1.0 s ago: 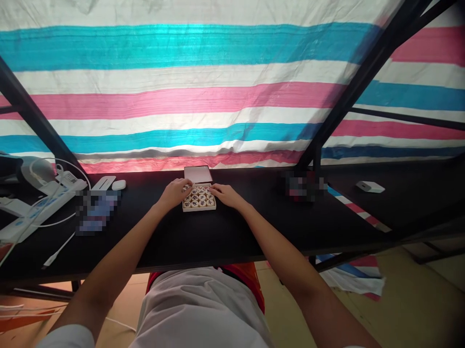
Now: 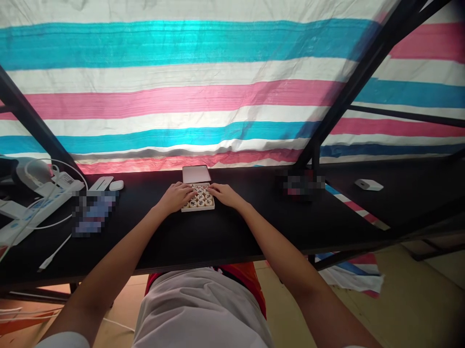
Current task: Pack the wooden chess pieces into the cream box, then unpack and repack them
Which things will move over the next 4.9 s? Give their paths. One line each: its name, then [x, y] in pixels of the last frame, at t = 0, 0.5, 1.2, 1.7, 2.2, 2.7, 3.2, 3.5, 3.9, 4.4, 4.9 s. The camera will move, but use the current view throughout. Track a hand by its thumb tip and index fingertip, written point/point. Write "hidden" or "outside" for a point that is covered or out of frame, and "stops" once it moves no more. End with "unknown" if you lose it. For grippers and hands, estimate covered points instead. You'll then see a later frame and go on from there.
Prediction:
round wooden chess piece: [177, 195] [177, 195] [177, 195] [177, 195] [176, 194] [175, 192] [194, 190] hidden hidden hidden hidden
left hand: [196, 193]/[195, 193] [195, 194]/[196, 191] [192, 191]/[193, 188] [173, 200]/[174, 197] [180, 197]/[178, 196] [177, 193]/[177, 191] [198, 199]/[192, 199] [200, 200]/[193, 203] [172, 186]/[173, 183] [175, 193]/[176, 190] [175, 193]/[177, 189]
right hand: [208, 190]/[206, 191] [208, 190]/[206, 191] [209, 189]/[207, 191] [209, 189]/[207, 191] [209, 189]/[206, 191] [209, 190]/[206, 191] [203, 192]/[201, 190] [201, 196]/[201, 195] [211, 184]/[207, 183] [212, 188]/[203, 181] [213, 188]/[204, 184]

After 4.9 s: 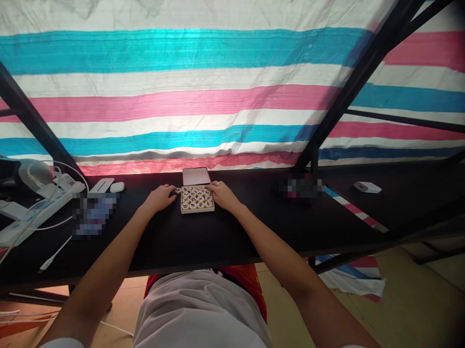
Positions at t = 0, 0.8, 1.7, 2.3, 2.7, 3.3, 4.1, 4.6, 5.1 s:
printed yellow box lid: [196, 176] [196, 176] [196, 176] [196, 176] [195, 177] [196, 182] [196, 194] [198, 196] [197, 198]
round wooden chess piece: [178, 190] [173, 192] [200, 186] hidden hidden hidden hidden hidden hidden
left hand: [175, 195]/[177, 190] [173, 194]/[173, 194] [200, 188]/[202, 188] [181, 180]/[181, 181] [185, 181]/[183, 181] [181, 187]/[180, 181] [187, 191]/[187, 185] [192, 196]/[191, 186] [186, 202]/[180, 193]
right hand: [213, 190]/[204, 186] [215, 191]/[206, 186] [216, 191]/[207, 186] [215, 191]/[206, 186] [216, 191]/[206, 185] [214, 182]/[210, 179] [210, 191]/[207, 183] [209, 195]/[206, 185] [204, 196]/[206, 186]

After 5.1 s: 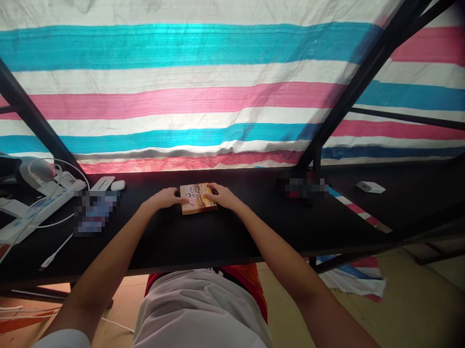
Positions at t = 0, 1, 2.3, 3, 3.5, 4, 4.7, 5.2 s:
cream box tray of chess pieces: [198, 201] [194, 194] [196, 189] stops
left hand: [187, 201]/[181, 192] [192, 187]/[188, 169] [189, 192]/[190, 191] stops
right hand: [205, 195]/[207, 185] [203, 198]/[200, 189] [204, 197]/[201, 189] [204, 198]/[202, 190] [307, 179]/[317, 170] [310, 194]/[319, 185] [310, 193]/[320, 185] [237, 185]/[238, 170]

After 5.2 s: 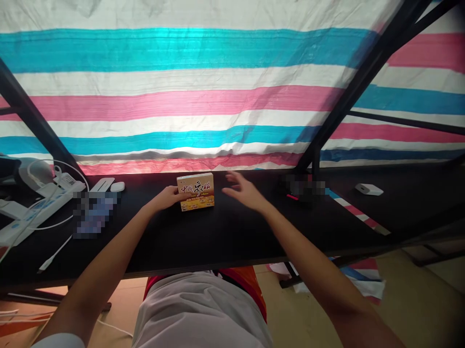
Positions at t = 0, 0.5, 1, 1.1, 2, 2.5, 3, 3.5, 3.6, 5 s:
left hand: [192, 196]/[193, 193] [193, 197]/[194, 194] [188, 198]/[191, 187] [183, 201]/[189, 182] [189, 193]/[187, 180] stops
right hand: [238, 187]/[239, 172] [207, 196]/[203, 190] [208, 196]/[205, 187] [210, 197]/[205, 183] [207, 194]/[208, 191] stops

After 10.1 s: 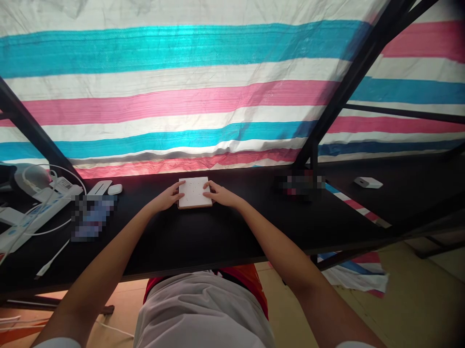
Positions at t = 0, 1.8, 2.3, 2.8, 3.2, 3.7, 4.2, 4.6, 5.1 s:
cream box tray of chess pieces: [195, 192] [197, 189] [200, 193] [197, 191] [198, 208] [198, 192] [198, 206] [200, 206] [197, 203]
printed yellow box lid: [195, 200] [197, 185] [200, 190] [197, 189] [198, 206] [198, 186] [197, 201] [199, 197] [201, 176]
left hand: [186, 194]/[184, 182] [198, 196]/[201, 186] [188, 187]/[188, 189] [187, 186]/[185, 189] [189, 193]/[192, 192] [190, 187]/[192, 196] [191, 198]/[178, 212] [188, 195]/[177, 207] [178, 177]/[182, 184]

